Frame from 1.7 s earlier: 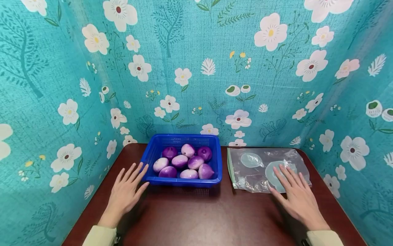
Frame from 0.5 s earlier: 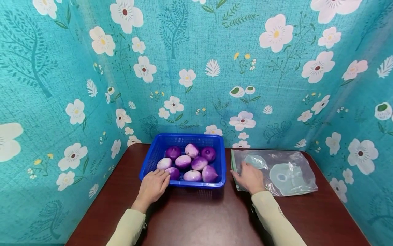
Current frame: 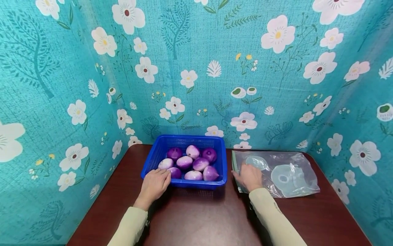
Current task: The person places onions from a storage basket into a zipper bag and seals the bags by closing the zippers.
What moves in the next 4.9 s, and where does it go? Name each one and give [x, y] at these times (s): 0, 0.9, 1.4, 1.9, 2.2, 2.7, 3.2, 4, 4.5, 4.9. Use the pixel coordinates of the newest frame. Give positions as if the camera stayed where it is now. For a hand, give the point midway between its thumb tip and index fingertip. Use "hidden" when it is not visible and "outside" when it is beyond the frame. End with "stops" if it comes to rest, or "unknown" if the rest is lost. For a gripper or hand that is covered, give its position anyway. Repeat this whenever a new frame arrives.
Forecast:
clear zipper bag: [275, 174] [275, 172] [275, 172] [274, 170] [273, 168] [272, 165] [273, 165] [268, 163] [267, 163] [262, 160]
left hand: [173, 175] [173, 174] [173, 174] [173, 174] [173, 174] [174, 173] [177, 172] [235, 160] [232, 164] [229, 165]
right hand: [242, 172] [246, 172] [247, 170] [249, 165] [251, 162] [252, 160] [253, 160] [248, 161] [261, 156] [271, 155]

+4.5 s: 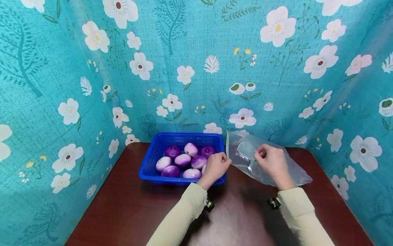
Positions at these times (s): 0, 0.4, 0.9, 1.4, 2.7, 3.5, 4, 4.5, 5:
dark purple onion: [171, 172] [171, 172] [171, 172] [171, 172] [172, 172] [172, 172] [174, 164] [190, 157] [208, 155]
left hand: [231, 162] [228, 163] [233, 163] [229, 163] [179, 167] [178, 171] [179, 163] [196, 156] [212, 154]
right hand: [260, 154] [270, 152] [263, 155] [261, 157] stops

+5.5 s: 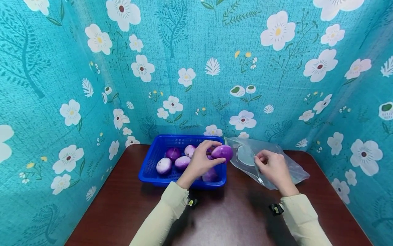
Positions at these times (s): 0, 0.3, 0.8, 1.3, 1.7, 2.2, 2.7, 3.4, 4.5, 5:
dark purple onion: [222, 153] [233, 152] [239, 155] [241, 160] [252, 156] [267, 152] stops
pale lilac onion: [192, 176] [192, 176] [192, 176] [192, 176] [192, 176] [192, 176] [192, 176] [193, 176] [191, 169] [202, 153]
left hand: [227, 151] [236, 150] [243, 153] [244, 157] [240, 159] [219, 158] [199, 164] [197, 177] [198, 169] [204, 153]

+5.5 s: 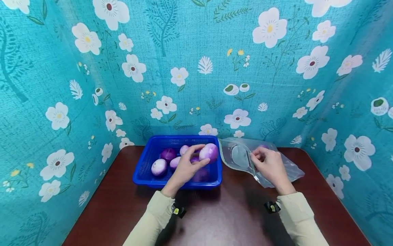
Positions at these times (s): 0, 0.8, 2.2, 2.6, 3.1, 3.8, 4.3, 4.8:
pale lilac onion: [208, 153] [225, 156] [227, 160] [249, 160] hidden hidden hidden hidden
left hand: [211, 153] [229, 155] [233, 160] [231, 161] [226, 160] [197, 160] [199, 163] [199, 164]

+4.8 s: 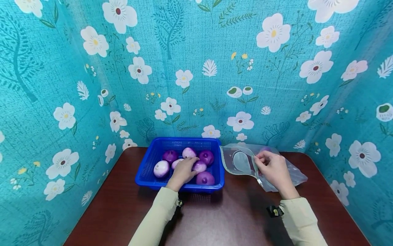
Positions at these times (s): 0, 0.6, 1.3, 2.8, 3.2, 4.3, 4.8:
purple and white onion: [199, 166] [200, 163] [210, 157] [251, 163] stops
left hand: [202, 166] [202, 161] [212, 157] [238, 166] [229, 163] [170, 166] [168, 167]

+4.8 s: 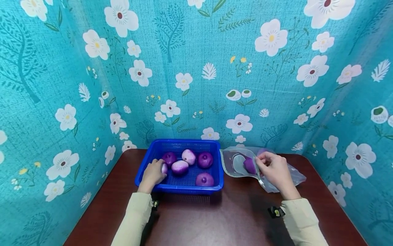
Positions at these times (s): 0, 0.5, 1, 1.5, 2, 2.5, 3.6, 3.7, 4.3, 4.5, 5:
white-topped purple onion: [162, 169] [169, 159] [193, 159] [220, 162] [229, 165] [245, 168] stops
pointed purple onion: [204, 180] [204, 180] [204, 180] hidden hidden hidden [208, 180] [207, 179] [205, 173] [205, 169] [206, 161]
left hand: [168, 168] [173, 156] [197, 157] [223, 160] [233, 163] [233, 165] [214, 179] [213, 179] [211, 172] [210, 167] [211, 161]

